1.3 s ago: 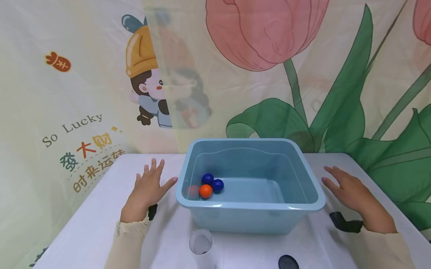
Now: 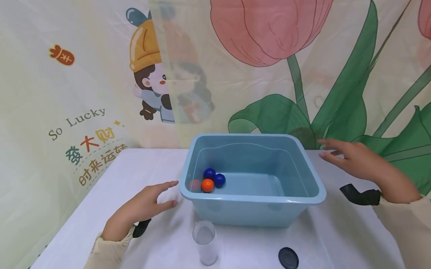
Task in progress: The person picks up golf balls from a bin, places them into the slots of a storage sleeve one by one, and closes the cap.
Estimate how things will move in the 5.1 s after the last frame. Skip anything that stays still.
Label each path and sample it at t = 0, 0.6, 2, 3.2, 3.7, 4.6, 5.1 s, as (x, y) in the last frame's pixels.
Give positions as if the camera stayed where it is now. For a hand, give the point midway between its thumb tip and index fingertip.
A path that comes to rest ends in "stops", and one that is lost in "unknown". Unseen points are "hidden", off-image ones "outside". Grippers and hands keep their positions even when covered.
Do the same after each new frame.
clear plastic storage sleeve: (206, 243) (206, 243) (206, 243) (193, 235) (169, 214) (164, 177) (170, 167)
left hand: (177, 195) (181, 219) (201, 244) (187, 241) (165, 222) (161, 181) (167, 168)
right hand: (321, 150) (311, 147) (263, 154) (238, 169) (236, 166) (223, 173) (219, 179)

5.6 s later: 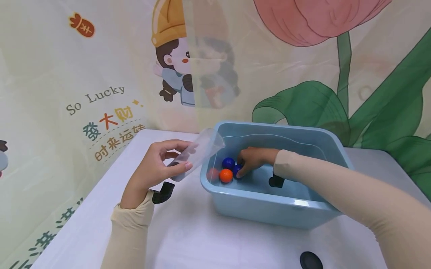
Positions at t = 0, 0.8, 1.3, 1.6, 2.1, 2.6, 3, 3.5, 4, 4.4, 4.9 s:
blue golf ball: (238, 171) (245, 166) (248, 159) (247, 158) (245, 152) (243, 147) (244, 141) (242, 138) (239, 136) (230, 137) (225, 140)
right hand: (237, 173) (243, 168) (246, 161) (246, 159) (244, 154) (242, 148) (242, 143) (240, 140) (236, 137) (229, 139) (222, 142)

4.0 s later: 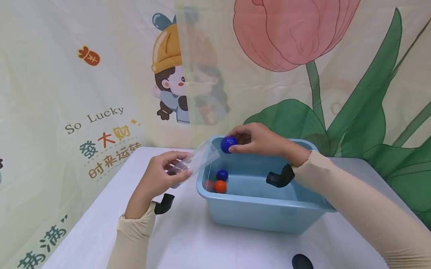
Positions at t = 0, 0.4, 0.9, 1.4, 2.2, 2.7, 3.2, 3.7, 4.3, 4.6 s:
blue golf ball: (229, 144) (221, 145) (217, 148) (178, 172) stops
right hand: (227, 146) (220, 147) (214, 149) (223, 159) (225, 175) (223, 183) (220, 188) (223, 192) stops

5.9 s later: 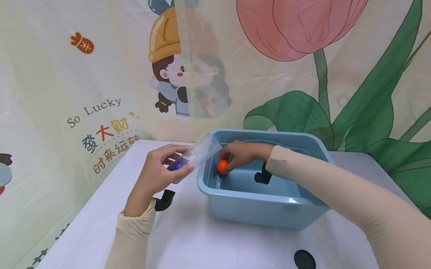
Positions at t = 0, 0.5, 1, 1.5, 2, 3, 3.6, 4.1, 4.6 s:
orange golf ball: (224, 167) (225, 162) (227, 157) (229, 150) (228, 138) (224, 135) (221, 138) (208, 148) (195, 157)
right hand: (221, 170) (223, 164) (225, 160) (227, 152) (226, 141) (222, 138) stops

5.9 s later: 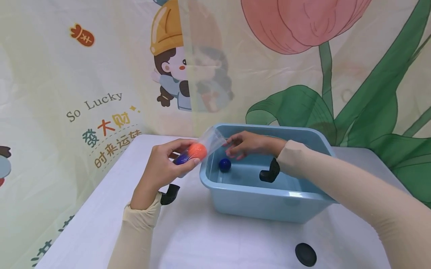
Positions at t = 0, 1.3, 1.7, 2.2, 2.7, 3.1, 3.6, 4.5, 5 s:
blue golf ball: (225, 165) (225, 165) (225, 166) (225, 168) (226, 183) hidden hidden (228, 171) (228, 162)
right hand: (226, 151) (225, 168) (224, 170) (224, 172) (221, 172) (220, 194) (224, 196) (225, 172) (226, 163)

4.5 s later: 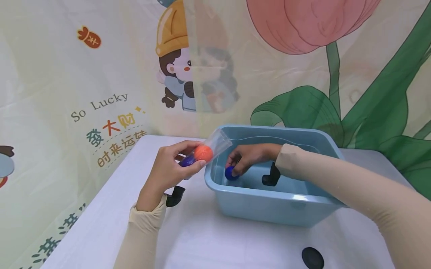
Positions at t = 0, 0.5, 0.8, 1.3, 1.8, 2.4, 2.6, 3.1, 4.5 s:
clear plastic storage sleeve: (205, 154) (205, 154) (205, 153) (205, 154) (205, 154) (206, 154) (205, 154) (205, 154) (218, 176)
blue golf ball: (188, 161) (188, 162) (188, 162) (188, 162) (188, 162) (188, 162) (188, 162) (188, 163) (215, 199)
orange golf ball: (203, 154) (203, 154) (203, 154) (203, 154) (204, 154) (203, 154) (203, 154) (203, 155) (217, 178)
blue golf ball: (232, 173) (233, 163) (233, 158) (234, 148) (236, 135) (233, 130) (231, 131) (221, 139) (221, 157)
left hand: (202, 155) (202, 155) (202, 155) (201, 155) (201, 154) (201, 155) (201, 155) (201, 155) (216, 179)
right hand: (229, 173) (230, 164) (231, 158) (231, 146) (232, 134) (230, 128) (226, 129) (225, 133) (274, 156)

